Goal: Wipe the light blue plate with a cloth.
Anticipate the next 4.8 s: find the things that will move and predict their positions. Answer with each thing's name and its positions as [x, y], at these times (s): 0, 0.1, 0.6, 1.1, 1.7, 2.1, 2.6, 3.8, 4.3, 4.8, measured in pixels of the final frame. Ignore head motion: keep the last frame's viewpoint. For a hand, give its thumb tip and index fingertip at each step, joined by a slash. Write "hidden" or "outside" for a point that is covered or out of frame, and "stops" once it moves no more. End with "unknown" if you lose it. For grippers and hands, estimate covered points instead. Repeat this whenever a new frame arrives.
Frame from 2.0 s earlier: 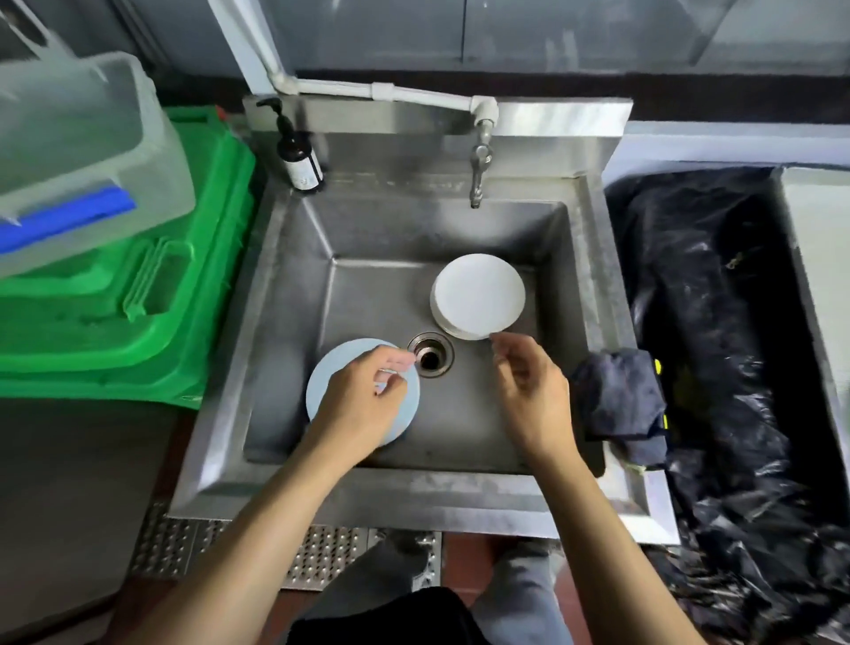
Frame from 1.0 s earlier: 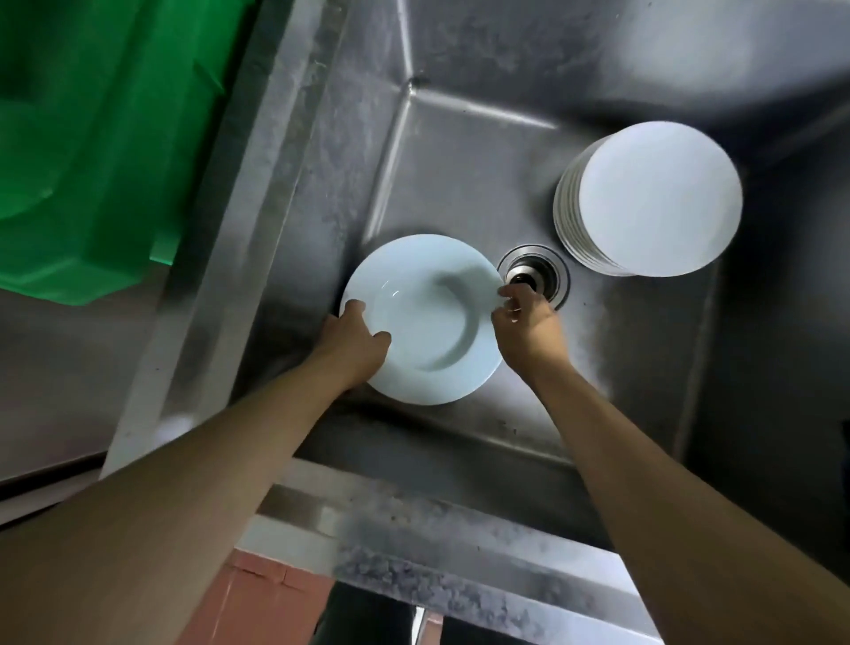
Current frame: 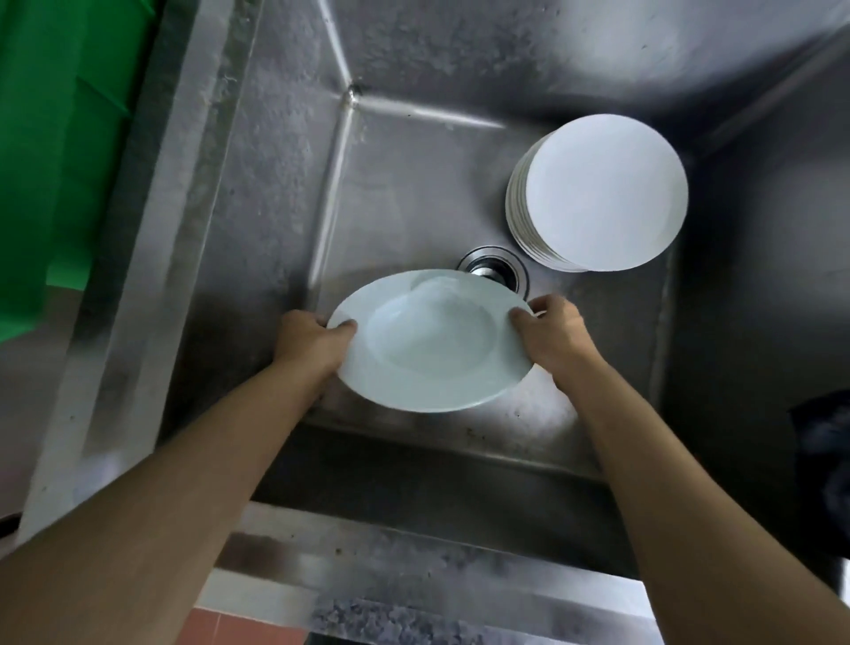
light blue plate: [433, 340] [437, 341] [453, 339] [480, 328] [620, 376] [717, 427] outside hidden hidden hidden
gray and yellow cloth: [823, 465] [823, 465] [823, 465] [823, 465] [843, 444] [811, 402] [786, 292] [840, 135] outside [553, 307]
left hand: [353, 321]/[339, 328] [361, 320]/[341, 328] [376, 306]/[365, 307] [417, 317]/[416, 296] [574, 289]/[537, 263] [629, 283]/[575, 256] unknown
right hand: [519, 309]/[524, 311] [526, 323]/[526, 332] [547, 327]/[543, 356] [596, 359]/[570, 379] outside outside outside unknown

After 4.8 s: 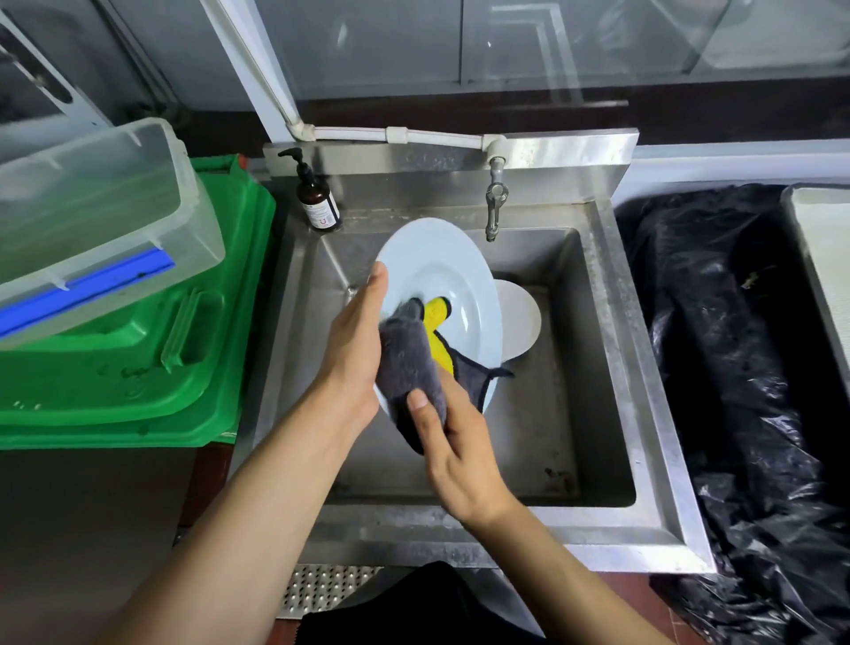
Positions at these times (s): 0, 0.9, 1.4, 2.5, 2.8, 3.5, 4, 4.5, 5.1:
light blue plate: [438, 317] [451, 353] [452, 353] [440, 316] [446, 328] [455, 341] [429, 329] [424, 302] [404, 315]
gray and yellow cloth: [425, 366] [501, 277] [465, 280] [435, 375] [472, 310] [446, 279] [485, 290] [428, 383] [451, 353]
left hand: [391, 263]/[409, 285] [426, 282]/[447, 295] [422, 281]/[441, 289] [407, 259]/[424, 283] [427, 267]/[441, 280] [401, 273]/[426, 287] [376, 266]/[412, 276] [367, 246]/[394, 264] [390, 263]/[397, 279]
right hand: [418, 386]/[402, 355] [487, 292]/[502, 248] [447, 310]/[453, 259] [426, 396]/[412, 365] [447, 318]/[462, 278] [428, 305]/[426, 249] [481, 312]/[486, 263] [414, 413]/[420, 361] [457, 366]/[457, 360]

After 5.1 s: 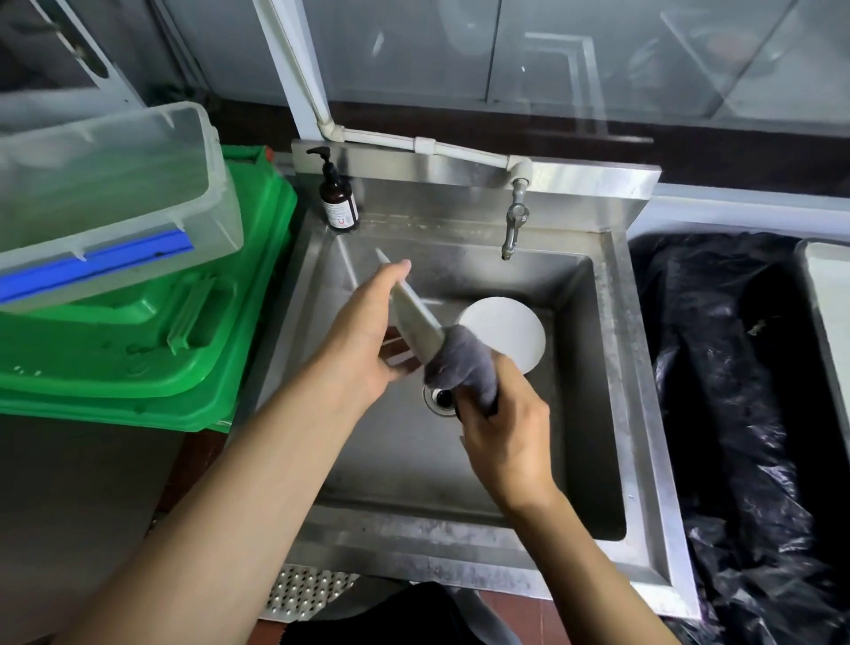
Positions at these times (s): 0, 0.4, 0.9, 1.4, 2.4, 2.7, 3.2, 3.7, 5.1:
light blue plate: [418, 323] [471, 349] [470, 343] [461, 350] [432, 367] [437, 305] [448, 346] [450, 343] [431, 358]
gray and yellow cloth: [462, 366] [544, 389] [556, 397] [570, 350] [466, 281] [439, 351] [530, 352] [496, 342] [437, 291]
left hand: [411, 270]/[415, 287] [373, 327]/[378, 346] [364, 301]/[408, 306] [379, 286]/[405, 304] [392, 272]/[404, 314] [373, 275]/[394, 314] [362, 273]/[386, 299] [377, 265]/[395, 301] [386, 266]/[396, 317]
right hand: [466, 379]/[467, 374] [539, 359]/[532, 361] [561, 362]/[547, 357] [569, 330]/[554, 316] [436, 322]/[444, 265] [393, 419]/[397, 350] [524, 353]/[529, 327] [476, 354]/[523, 288] [428, 306]/[447, 252]

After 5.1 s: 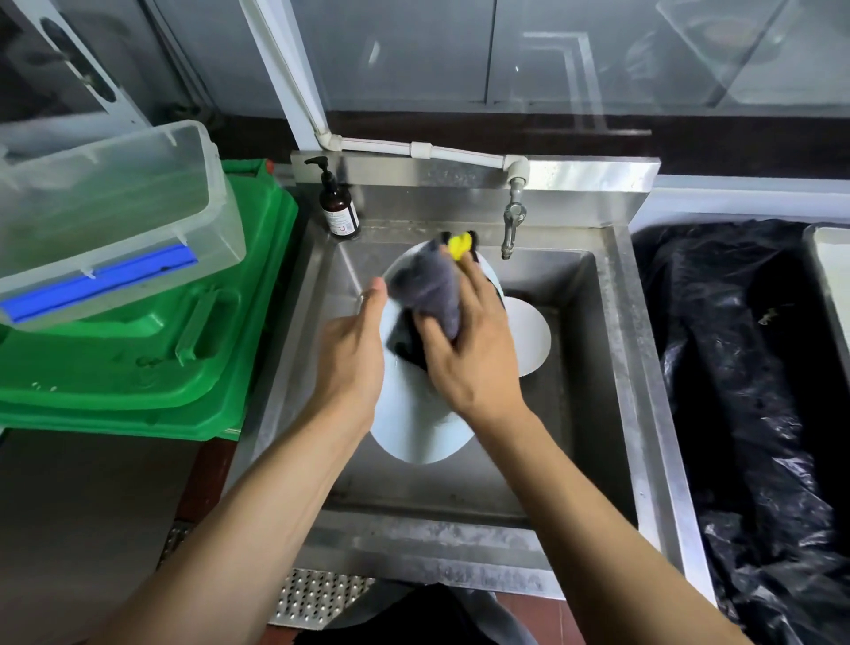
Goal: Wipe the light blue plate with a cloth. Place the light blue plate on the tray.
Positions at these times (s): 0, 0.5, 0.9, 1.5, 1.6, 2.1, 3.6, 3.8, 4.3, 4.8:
light blue plate: [428, 359] [423, 319] [418, 332] [437, 362] [435, 361] [473, 390] [508, 377] [516, 356] [584, 389] [775, 461]
gray and yellow cloth: [430, 293] [433, 399] [496, 376] [471, 304] [477, 328] [586, 421] [655, 452] stops
left hand: [380, 271]/[392, 320] [341, 270]/[361, 292] [338, 267]/[354, 287] [371, 283]/[384, 329] [368, 284]/[385, 331] [423, 318]/[436, 346] [563, 439]/[529, 424] [544, 416]/[525, 376] [519, 350]/[509, 315] [734, 400]/[726, 413]
right hand: [423, 308]/[441, 254] [399, 453]/[399, 382] [490, 356]/[490, 346] [469, 311]/[459, 304] [470, 334]/[471, 306] [601, 390]/[611, 397] [604, 386]/[599, 394] [612, 381]/[604, 385] [731, 438]/[709, 432] outside

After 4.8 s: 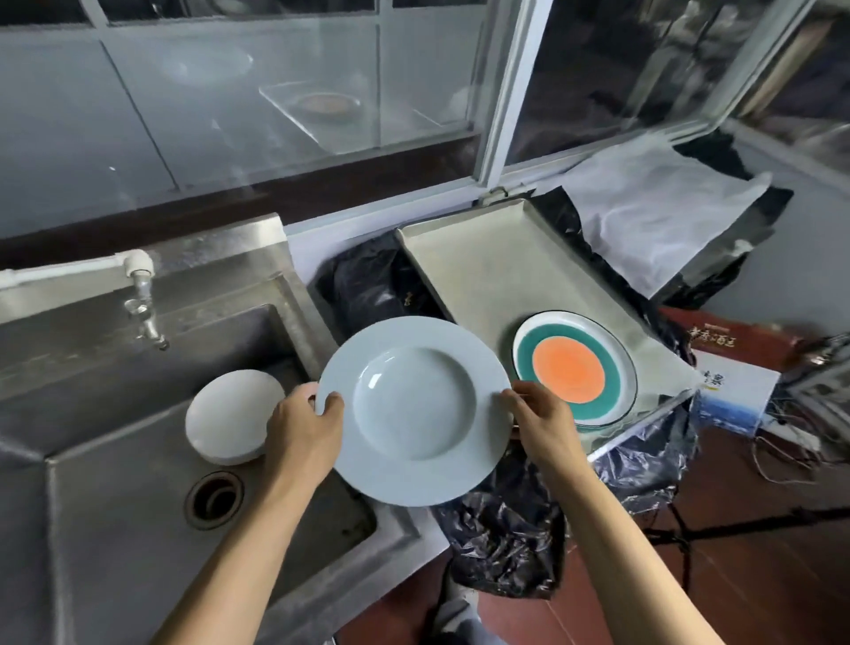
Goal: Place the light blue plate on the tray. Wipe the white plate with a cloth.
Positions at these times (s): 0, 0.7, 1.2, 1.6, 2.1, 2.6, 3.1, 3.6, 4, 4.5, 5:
light blue plate: [413, 410] [564, 378] [573, 369] [576, 366] [576, 366] [576, 366] hidden hidden hidden hidden hidden
white plate: [234, 414] [234, 414] [234, 414] [234, 414] [234, 414] [234, 414] [234, 414] [234, 414] [236, 412] [234, 412] [197, 464]
left hand: [329, 392]/[336, 403] [516, 359]/[510, 372] [548, 352]/[548, 358] [541, 357]/[531, 346] [456, 372]/[460, 353] [243, 473]/[257, 444] [129, 558]/[146, 526] [177, 485]/[184, 464] [200, 443]/[190, 428] [205, 440]/[189, 428] [158, 514]/[155, 495]
right hand: [505, 393]/[502, 395] [651, 362]/[636, 361] [646, 355]/[636, 365] [626, 362]/[626, 353] [519, 357]/[509, 343] [334, 427]/[321, 411] [259, 488]/[246, 476] [276, 427]/[276, 414] [287, 405]/[290, 396] [285, 406]/[286, 395] [257, 443]/[256, 433]

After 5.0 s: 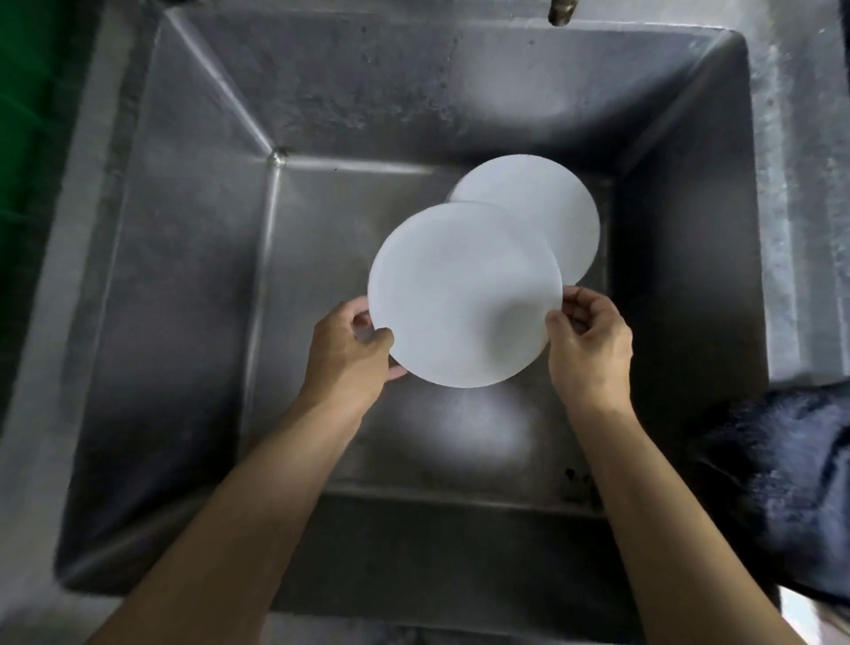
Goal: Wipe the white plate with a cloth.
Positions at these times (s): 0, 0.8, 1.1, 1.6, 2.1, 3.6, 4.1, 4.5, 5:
gray and yellow cloth: [784, 479] [784, 479] [784, 479] [821, 451] [831, 432] [575, 360] [717, 214] hidden hidden
white plate: [465, 294] [416, 389] [433, 360] [526, 370] [542, 403] [504, 499] [452, 466] hidden hidden
left hand: [388, 336]/[392, 305] [332, 394]/[345, 386] [339, 339]/[367, 340] [432, 322]/[459, 321] [440, 337]/[475, 332] [385, 332]/[448, 362] unknown
right hand: [558, 312]/[560, 292] [518, 417]/[503, 413] [521, 430]/[541, 411] [745, 465]/[835, 413] outside [503, 435]/[524, 314] [604, 322]/[710, 30] unknown

